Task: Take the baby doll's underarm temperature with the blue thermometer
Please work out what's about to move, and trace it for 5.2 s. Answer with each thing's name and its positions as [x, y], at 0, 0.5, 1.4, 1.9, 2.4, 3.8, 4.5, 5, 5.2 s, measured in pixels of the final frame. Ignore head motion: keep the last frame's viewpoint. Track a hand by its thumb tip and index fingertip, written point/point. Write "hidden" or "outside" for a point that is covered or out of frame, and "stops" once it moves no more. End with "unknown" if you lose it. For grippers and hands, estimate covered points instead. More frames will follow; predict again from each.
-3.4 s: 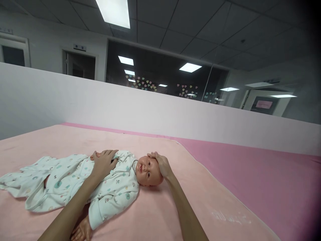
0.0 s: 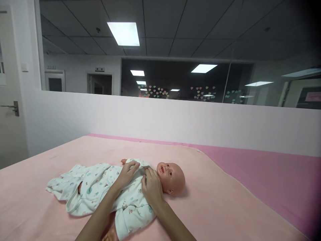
glass thermometer with blue end: hidden hidden [151, 163] [175, 169] [197, 222] [200, 225] stops
left hand: [140, 162]/[140, 169] [141, 163]/[141, 171] [138, 162]/[139, 162] [149, 174]/[150, 166] [149, 173]/[149, 173] [147, 173]/[151, 172] [145, 174]/[148, 171] [137, 166]/[138, 164] [136, 167]/[136, 166]
right hand: [146, 175]/[143, 173] [148, 172]/[143, 174] [165, 164]/[164, 160] [189, 177]/[189, 172] [200, 211]/[197, 207] [150, 174]/[147, 170] [150, 176]/[144, 175] [147, 179]/[145, 179] [147, 182]/[145, 178]

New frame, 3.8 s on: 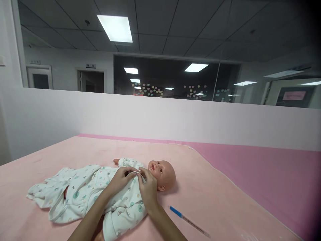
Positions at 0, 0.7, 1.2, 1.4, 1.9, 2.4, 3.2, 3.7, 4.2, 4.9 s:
left hand: [137, 173]/[141, 171] [135, 174]/[138, 171] [127, 166]/[128, 164] [126, 167]/[127, 166] [133, 176]/[137, 172] [135, 176]/[137, 176] [134, 172]/[137, 177] [137, 176]/[139, 180] [136, 173]/[137, 179] [136, 176]/[138, 172]
right hand: [140, 174]/[137, 170] [141, 175]/[135, 175] [138, 179]/[136, 178] [138, 181]/[136, 178] [137, 178]/[135, 176] [138, 178]/[133, 175] [139, 182]/[135, 181] [140, 182]/[136, 175] [140, 179]/[135, 176] [140, 177]/[136, 175]

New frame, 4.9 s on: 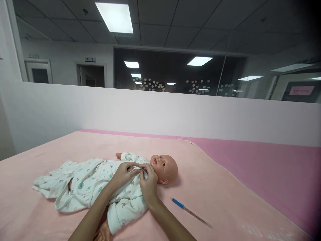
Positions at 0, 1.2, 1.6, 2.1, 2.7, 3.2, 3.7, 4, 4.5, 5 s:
left hand: [139, 169]/[142, 166] [130, 167]/[133, 165] [126, 173]/[130, 168] [126, 171]/[129, 171] [128, 166]/[131, 170] [127, 172]/[132, 165] [127, 170]/[131, 169] [127, 171]/[128, 168] [128, 172]/[130, 174] [123, 171]/[124, 167]
right hand: [143, 170]/[139, 168] [141, 171]/[137, 172] [131, 172]/[130, 172] [130, 175]/[129, 173] [131, 170]/[130, 171] [132, 169]/[130, 170] [132, 169]/[130, 171] [132, 169]/[130, 171] [133, 169]/[131, 172] [131, 174]/[129, 171]

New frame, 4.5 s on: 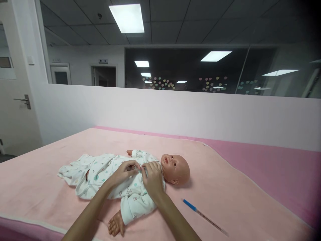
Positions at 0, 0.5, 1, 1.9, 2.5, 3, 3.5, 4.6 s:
glass thermometer with blue end: [204, 216] [204, 216] [204, 216] [204, 216] [204, 216] [204, 216] [204, 216] [189, 190]
left hand: [139, 170]/[141, 171] [134, 168]/[136, 165] [125, 175]/[128, 170] [124, 173]/[128, 172] [125, 176]/[126, 173] [124, 172]/[126, 173] [123, 170]/[125, 172] [131, 157]/[134, 156]
right hand: [144, 167]/[142, 170] [142, 171]/[140, 169] [130, 169]/[128, 170] [129, 170]/[128, 170] [129, 169]/[129, 171] [129, 168]/[129, 171] [125, 174]/[126, 171] [194, 195]/[192, 200]

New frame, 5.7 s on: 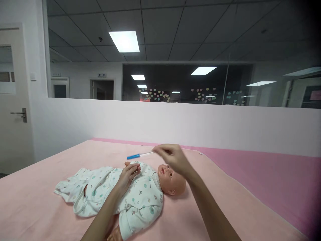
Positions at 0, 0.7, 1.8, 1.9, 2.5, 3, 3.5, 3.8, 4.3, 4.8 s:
glass thermometer with blue end: [146, 154] [192, 217] [188, 213] stops
left hand: [138, 166]/[140, 165] [151, 181]/[153, 181] [146, 179]/[151, 176] [145, 180]/[151, 176] [147, 178]/[151, 174] [137, 184]/[139, 179] [136, 183]/[136, 182] [136, 181]/[136, 183] [137, 180]/[137, 180] [136, 180]/[136, 178]
right hand: [161, 144]/[157, 155] [203, 221]/[198, 221] [149, 180]/[146, 172] [149, 179]/[146, 172] [149, 180]/[145, 174] [148, 183]/[142, 176] [140, 181]/[138, 182] stops

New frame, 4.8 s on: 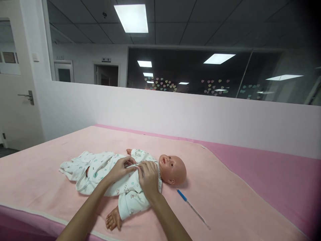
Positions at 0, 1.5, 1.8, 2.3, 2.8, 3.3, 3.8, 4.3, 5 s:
glass thermometer with blue end: [193, 208] [193, 208] [193, 208] [193, 208] [193, 208] [193, 208] [184, 188] hidden hidden
left hand: [137, 167]/[137, 165] [121, 171]/[124, 170] [122, 167]/[123, 169] [122, 169]/[123, 170] [139, 154]/[146, 153] [145, 157]/[144, 163] [140, 152]/[142, 157] [141, 152]/[142, 160] [140, 155]/[143, 154]
right hand: [140, 167]/[138, 169] [141, 166]/[139, 168] [140, 166]/[139, 168] [141, 167]/[140, 169] [143, 169]/[140, 170] [190, 185]/[190, 183] [194, 197]/[193, 202] [148, 160]/[145, 162] [150, 162]/[146, 163]

